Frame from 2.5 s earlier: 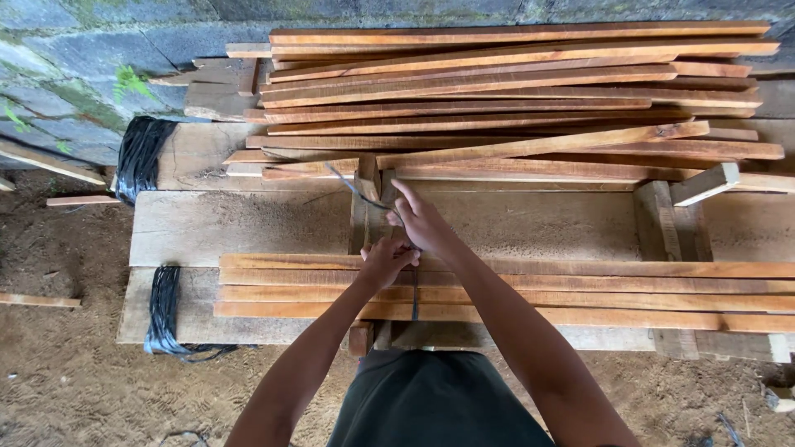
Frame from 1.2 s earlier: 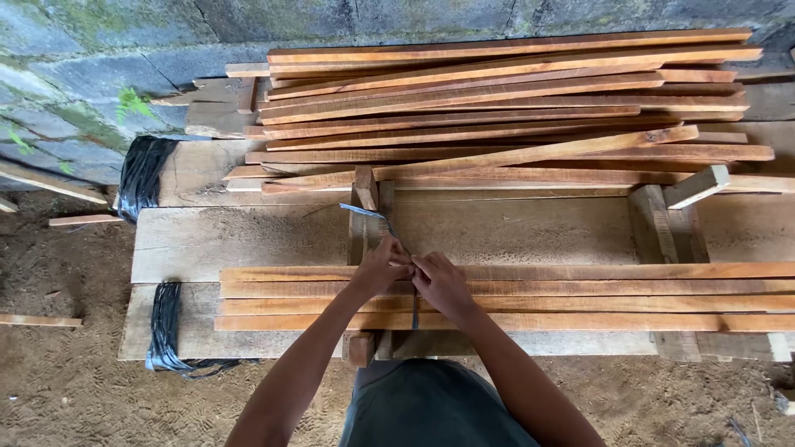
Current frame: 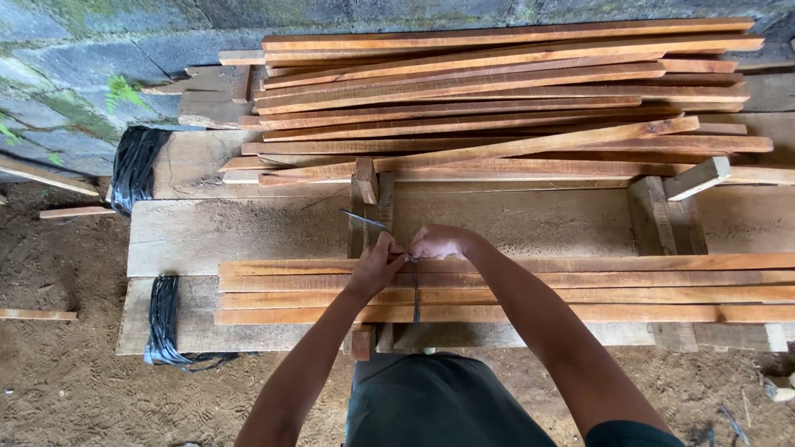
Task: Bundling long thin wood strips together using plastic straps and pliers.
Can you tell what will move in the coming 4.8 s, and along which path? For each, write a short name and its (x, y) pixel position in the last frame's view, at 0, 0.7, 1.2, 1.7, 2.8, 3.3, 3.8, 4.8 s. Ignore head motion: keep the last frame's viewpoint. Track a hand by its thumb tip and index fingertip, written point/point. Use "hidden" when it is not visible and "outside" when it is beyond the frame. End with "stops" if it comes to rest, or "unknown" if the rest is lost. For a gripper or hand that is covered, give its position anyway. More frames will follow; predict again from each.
left hand: (409, 255)/(394, 252) (417, 265)/(402, 259) (406, 260)/(402, 254) (407, 254)/(405, 256) (399, 252)/(399, 257) (409, 266)/(406, 272) (410, 260)/(401, 267) (398, 252)/(389, 264)
right hand: (413, 254)/(410, 253) (412, 248)/(412, 254) (411, 250)/(414, 257) (410, 254)/(414, 249) (414, 242)/(412, 240) (396, 227)/(414, 233) stops

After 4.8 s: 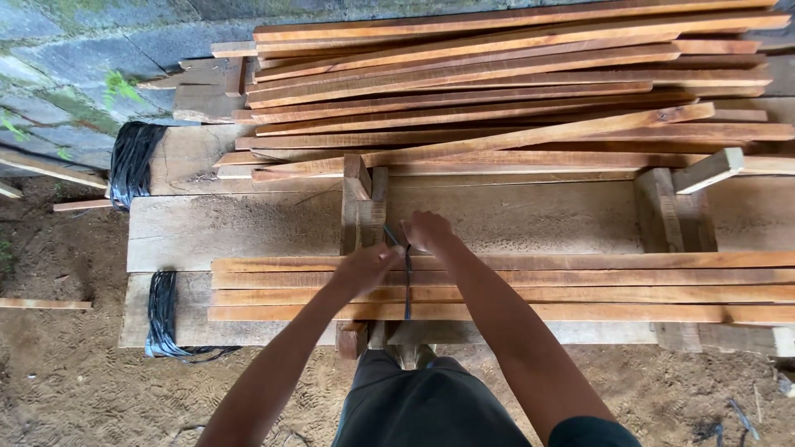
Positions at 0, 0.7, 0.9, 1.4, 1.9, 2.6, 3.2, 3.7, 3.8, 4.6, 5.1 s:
bundle of thin wood strips: (522, 287) (522, 294) (522, 293) (469, 330) (485, 317) (501, 307) (513, 302) (517, 296) (518, 295) (527, 298) (527, 298)
black plastic strap: (406, 252) (416, 266) stops
black plastic strap: hidden hidden hidden hidden hidden hidden hidden (165, 291) (151, 300) (89, 363) (155, 384)
left hand: (399, 253)/(390, 264) (368, 257)/(362, 260) (353, 274)/(344, 248) (243, 306)/(238, 274) (239, 312)/(233, 277) (159, 301)/(147, 296) (194, 303)/(182, 304) (162, 289)/(176, 292) (149, 296)/(165, 300) (97, 364)/(102, 367) (137, 408)/(169, 379)
right hand: (404, 226)/(417, 228) (418, 257)/(427, 254) (421, 252)/(440, 249) (275, 299)/(315, 270) (272, 305)/(311, 263) (266, 307)/(307, 265) (271, 305)/(310, 263) (268, 304)/(308, 263) (269, 303)/(308, 262) (102, 396)/(122, 354) (166, 398)/(170, 399)

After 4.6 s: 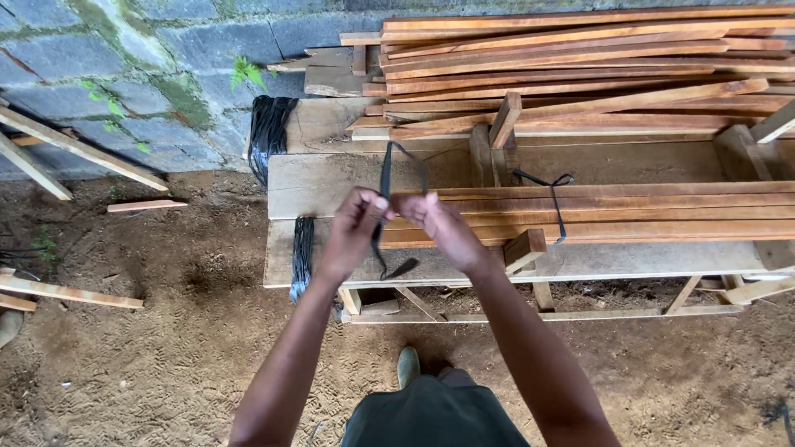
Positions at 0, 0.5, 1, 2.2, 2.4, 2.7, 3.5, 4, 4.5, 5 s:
black plastic strap: (384, 192) (435, 211) (510, 200) (683, 151) (684, 136) (725, 126) (787, 134) (781, 132) (762, 142) (720, 163)
left hand: (383, 200)/(384, 204) (438, 217)/(447, 206) (446, 167)/(467, 181) (657, 131)/(662, 145) (621, 111)/(629, 123) (625, 97)/(631, 108) (746, 113)/(748, 124) (740, 120)/(740, 128) (782, 207)/(743, 162) (750, 234)/(745, 178)
right hand: (433, 189)/(394, 198) (439, 225)/(430, 238) (592, 227)/(581, 236) (696, 164)/(694, 167) (739, 156)/(734, 154) outside outside outside (767, 140)/(757, 153) (727, 163)/(720, 170)

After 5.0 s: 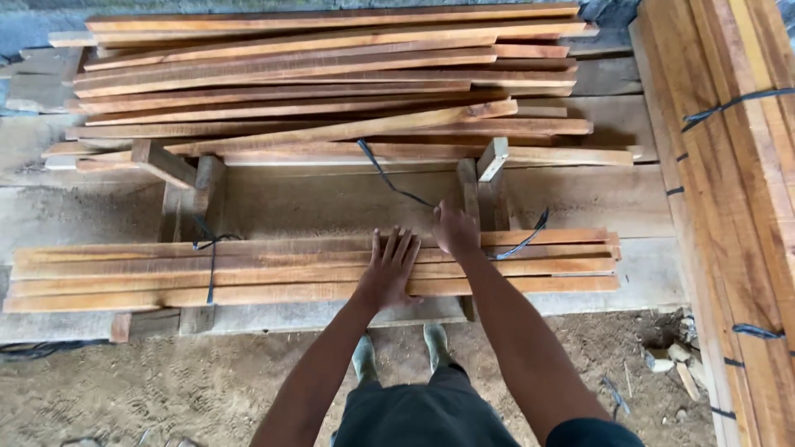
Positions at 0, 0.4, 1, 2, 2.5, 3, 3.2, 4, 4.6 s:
black plastic strap: (437, 209) (438, 211) (439, 206) (439, 209) (435, 214) (451, 218) (447, 221) (457, 228) (474, 271)
left hand: (418, 300)/(417, 239) (419, 295)/(417, 236) (417, 295)/(416, 236) (416, 294)/(417, 237) (428, 290)/(439, 279) (420, 300)/(425, 290) (442, 289)/(440, 282) (441, 310)/(449, 306) (451, 334)/(458, 326)
right hand: (437, 211)/(442, 215) (440, 211)/(448, 208) (438, 209)/(445, 212) (437, 210)/(444, 214) (435, 216)/(435, 216) (454, 215)/(449, 210) (445, 221)/(445, 216) (462, 226)/(465, 231) (478, 313)/(470, 294)

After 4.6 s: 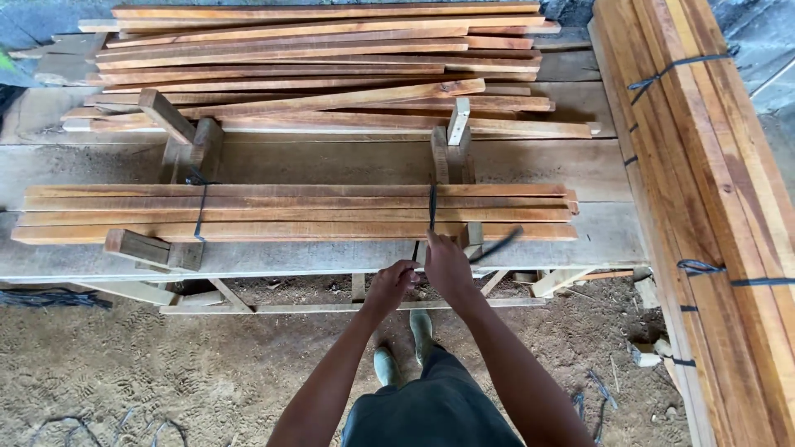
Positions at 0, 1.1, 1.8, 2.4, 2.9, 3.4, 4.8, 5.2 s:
black plastic strap: (432, 211) (429, 175) (409, 167) (411, 156) (407, 159) (412, 163) (416, 159) (419, 163)
left hand: (411, 272)/(418, 267) (406, 199)/(415, 189) (408, 150)/(410, 152) (412, 148)/(415, 162) (412, 143)/(412, 147) (419, 159)/(415, 159) (417, 144)/(423, 152) (424, 151)/(425, 154)
right hand: (433, 247)/(428, 233) (431, 157)/(418, 153) (423, 114)/(424, 125) (421, 113)/(420, 121) (419, 139)/(419, 142) (424, 135)/(422, 147) (429, 146)/(431, 145) (424, 133)/(431, 140)

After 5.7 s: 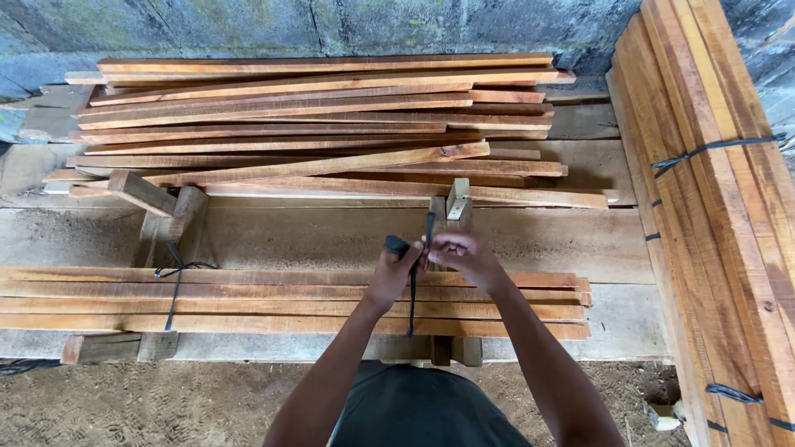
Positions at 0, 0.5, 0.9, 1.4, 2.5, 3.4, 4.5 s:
left hand: (417, 243)/(425, 259) (425, 236)/(406, 266) (417, 257)/(411, 272) (415, 253)/(414, 255) (408, 260)/(399, 278) (415, 287)/(395, 297) (405, 286)/(411, 304)
right hand: (428, 259)/(428, 238) (433, 243)/(437, 249) (438, 220)/(439, 222) (426, 267)/(423, 246) (423, 238)/(425, 251) (439, 245)/(439, 247) (407, 226)/(410, 242)

